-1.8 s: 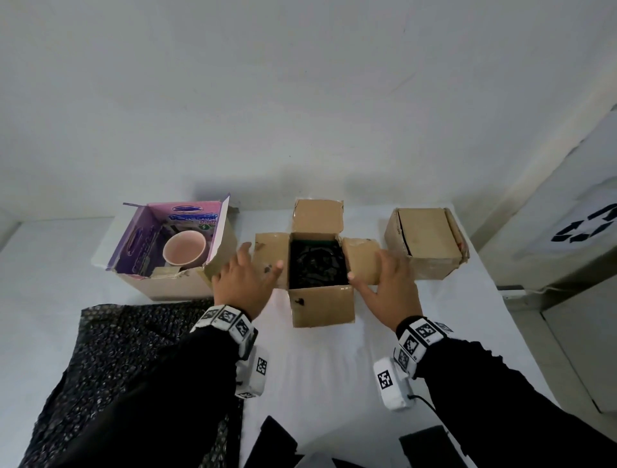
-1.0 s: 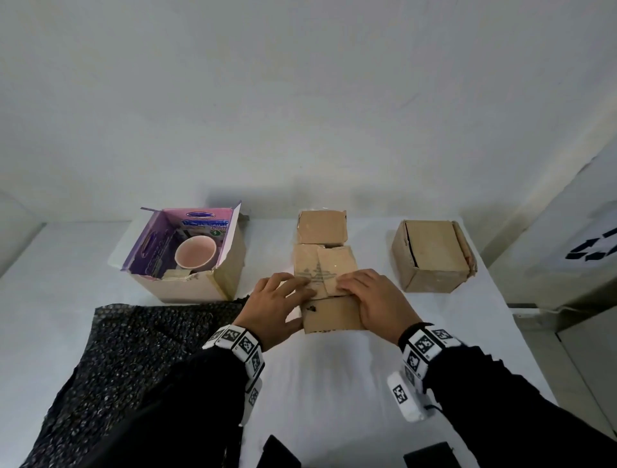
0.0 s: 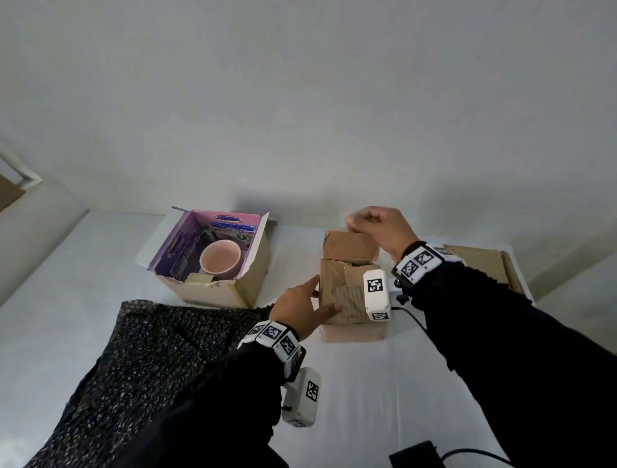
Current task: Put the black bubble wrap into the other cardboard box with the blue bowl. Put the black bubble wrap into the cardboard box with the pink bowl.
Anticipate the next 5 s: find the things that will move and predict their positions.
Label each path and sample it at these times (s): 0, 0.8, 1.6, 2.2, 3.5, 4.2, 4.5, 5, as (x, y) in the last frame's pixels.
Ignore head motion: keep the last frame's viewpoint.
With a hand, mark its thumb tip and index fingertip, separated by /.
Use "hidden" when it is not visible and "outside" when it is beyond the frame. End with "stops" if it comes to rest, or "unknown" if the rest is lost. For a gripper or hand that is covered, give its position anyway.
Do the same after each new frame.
small brown cardboard box: (351, 292) (350, 295) (360, 293) (368, 289) stops
black bubble wrap sheet: (154, 371) (154, 371) (154, 371) (154, 371) (137, 295) (161, 215) (178, 216) (189, 220)
left hand: (338, 303)/(323, 273) (332, 296)/(322, 275) (331, 300)/(331, 288) (183, 309)/(185, 305) (115, 285)/(120, 295) (148, 218)/(157, 208) (171, 224)/(178, 214) (180, 237)/(192, 225)
right hand: (347, 221)/(349, 222) (360, 335)/(349, 315) (380, 323)/(367, 315) (223, 356)/(212, 352) (204, 281)/(180, 252) (198, 224)/(187, 209) (221, 223)/(205, 212) (216, 232)/(208, 225)

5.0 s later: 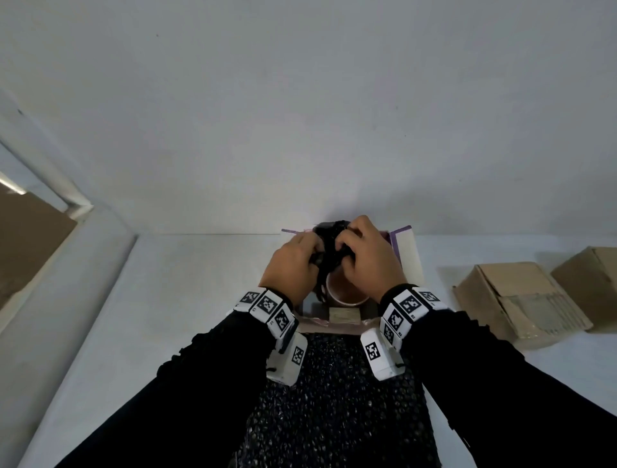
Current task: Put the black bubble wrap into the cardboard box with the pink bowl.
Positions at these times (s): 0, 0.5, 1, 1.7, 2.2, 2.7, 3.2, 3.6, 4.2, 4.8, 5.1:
black bubble wrap sheet: (330, 246) (326, 260) (320, 264) (317, 301) stops
black bubble wrap sheet: (337, 405) (337, 405) (337, 405) (337, 405) (330, 422) (370, 357) (355, 332) (350, 301) (359, 222) (357, 243) (346, 248)
left hand: (308, 266)/(320, 250) (308, 277)/(313, 262) (299, 275)/(305, 275) (304, 359)/(301, 356) (308, 430)/(278, 391) (327, 392)/(321, 395) (313, 337)/(299, 274) (318, 309)/(346, 269) (336, 229)/(346, 212) (329, 271)/(346, 260) (326, 278)/(338, 268)
right hand: (350, 256)/(340, 249) (336, 266)/(331, 256) (337, 266)/(329, 259) (332, 378)/(333, 364) (338, 388)/(354, 387) (438, 346)/(417, 322) (381, 354)/(361, 329) (390, 302)/(376, 278) (396, 216)/(376, 198) (357, 267)/(358, 247) (364, 263)/(366, 261)

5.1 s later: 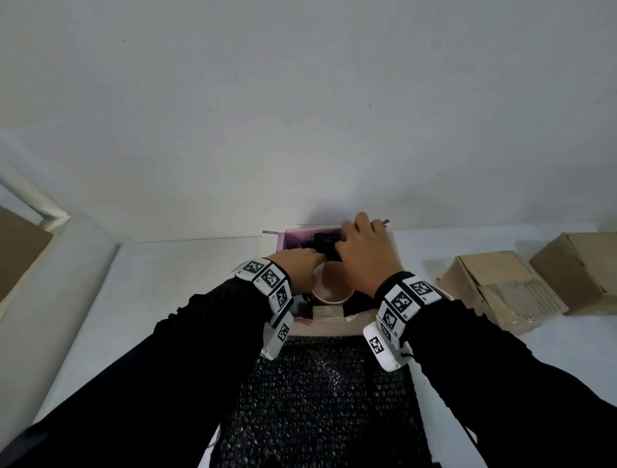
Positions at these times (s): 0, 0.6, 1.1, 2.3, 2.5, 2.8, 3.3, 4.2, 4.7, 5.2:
black bubble wrap sheet: (330, 246) (337, 244) (332, 251) (346, 261) (346, 261) (346, 261) (346, 261) (346, 261) (346, 261) hidden
black bubble wrap sheet: (323, 405) (323, 405) (323, 405) (324, 414) (324, 409) (341, 347) (350, 317) (349, 268) (320, 204) (330, 265)
left hand: (310, 277)/(323, 267) (318, 276)/(329, 265) (317, 284)/(320, 271) (305, 445)/(294, 389) (310, 410)/(288, 339) (329, 393)/(314, 371) (380, 437)/(347, 324) (306, 340)/(285, 299) (259, 255)/(257, 232) (291, 310)/(308, 301)
right hand: (347, 261)/(350, 258) (348, 272)/(343, 256) (346, 269)/(344, 263) (346, 402)/(345, 385) (348, 384)/(335, 384) (391, 316)/(379, 319) (376, 342)/(362, 305) (385, 307)/(383, 267) (381, 232)/(377, 198) (378, 285)/(346, 278)

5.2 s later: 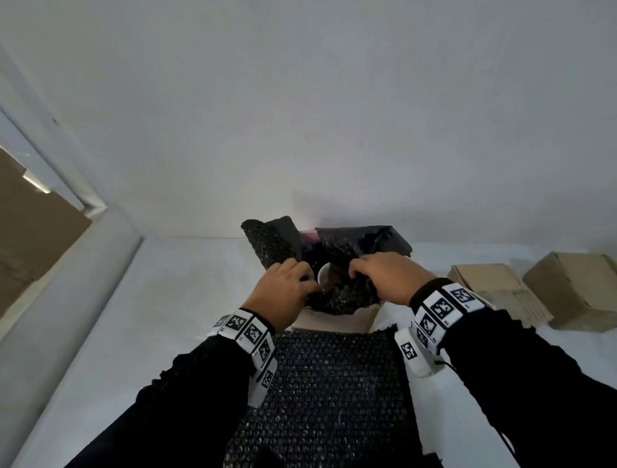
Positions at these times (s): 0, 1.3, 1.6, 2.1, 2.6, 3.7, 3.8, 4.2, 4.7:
black bubble wrap sheet: (335, 270) (346, 264) (343, 265) (345, 265) (341, 267) (312, 265) (310, 263) (298, 263) (294, 257)
left hand: (300, 300)/(316, 293) (314, 284)/(324, 284) (315, 284)/(328, 277) (320, 290)/(333, 279) (336, 315)/(332, 292) (336, 305)/(328, 289) (336, 306)/(333, 280) (340, 304)/(332, 308) (332, 292)/(321, 288)
right hand: (380, 282)/(351, 275) (332, 305)/(352, 308) (338, 303)/(352, 293) (353, 309)/(345, 299) (363, 276)/(365, 271) (349, 270)/(339, 262) (353, 278)/(355, 279) (370, 288)/(371, 291) (363, 281)/(370, 289)

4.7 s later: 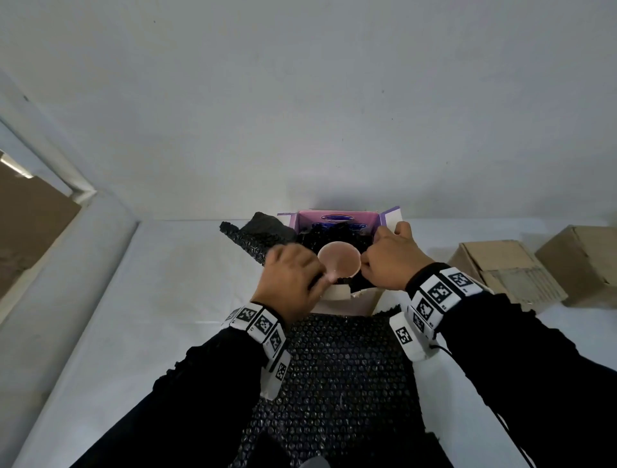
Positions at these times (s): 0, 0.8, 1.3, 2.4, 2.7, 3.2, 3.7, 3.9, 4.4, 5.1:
black bubble wrap sheet: (284, 241) (333, 277) (331, 276) (340, 282) (345, 287) (328, 329) (328, 329) (328, 329) hidden hidden
black bubble wrap sheet: (340, 388) (340, 388) (340, 388) (340, 388) (340, 388) (340, 388) (333, 423) (338, 423) (327, 356) (332, 293)
left hand: (331, 275)/(320, 270) (321, 274)/(322, 259) (317, 281)/(326, 276) (332, 285)/(329, 264) (323, 284)/(326, 275) (311, 347)/(311, 310) (328, 401)/(303, 329) (337, 398)/(320, 324) (305, 337)/(314, 295) (300, 307)/(296, 273)
right hand: (364, 262)/(371, 270) (343, 269)/(334, 263) (352, 278)/(361, 295) (354, 256)/(349, 246) (360, 264)/(350, 246) (387, 333)/(392, 323) (364, 371)/(376, 371) (369, 353)/(364, 350) (332, 346)/(339, 306) (362, 292)/(354, 271)

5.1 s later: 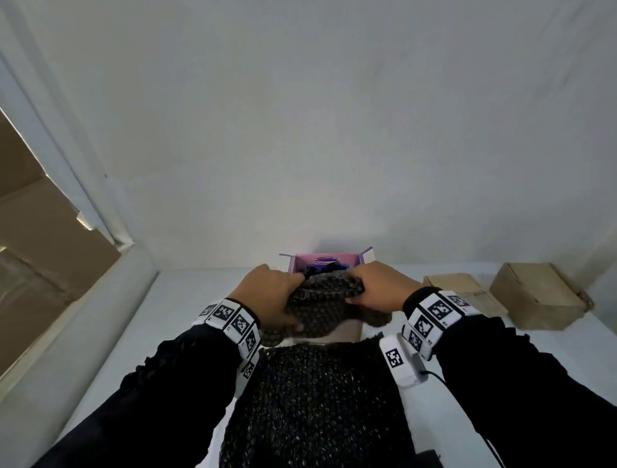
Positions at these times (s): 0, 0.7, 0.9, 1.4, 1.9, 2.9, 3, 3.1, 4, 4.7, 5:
black bubble wrap sheet: (324, 302) (312, 260) (305, 284) (307, 291) (305, 292) (303, 289) (302, 288) (301, 293) (304, 307) (302, 301) (301, 300)
left hand: (300, 313)/(297, 288) (293, 286)/(294, 266) (305, 304)/(300, 296) (301, 303)/(299, 291) (301, 315)/(296, 311) (293, 303)/(294, 307) (296, 304)/(296, 308) (306, 309)/(302, 313) (299, 288)/(291, 291) (313, 310)/(306, 296) (308, 307)/(310, 289)
right hand: (346, 299)/(340, 286) (330, 248)/(327, 233) (320, 264)/(311, 264) (317, 276)/(313, 275) (319, 308)/(321, 304) (321, 319)/(317, 313) (323, 317)/(322, 313) (330, 315)/(335, 308) (323, 326)/(305, 308) (337, 301)/(340, 285) (328, 292)/(323, 278)

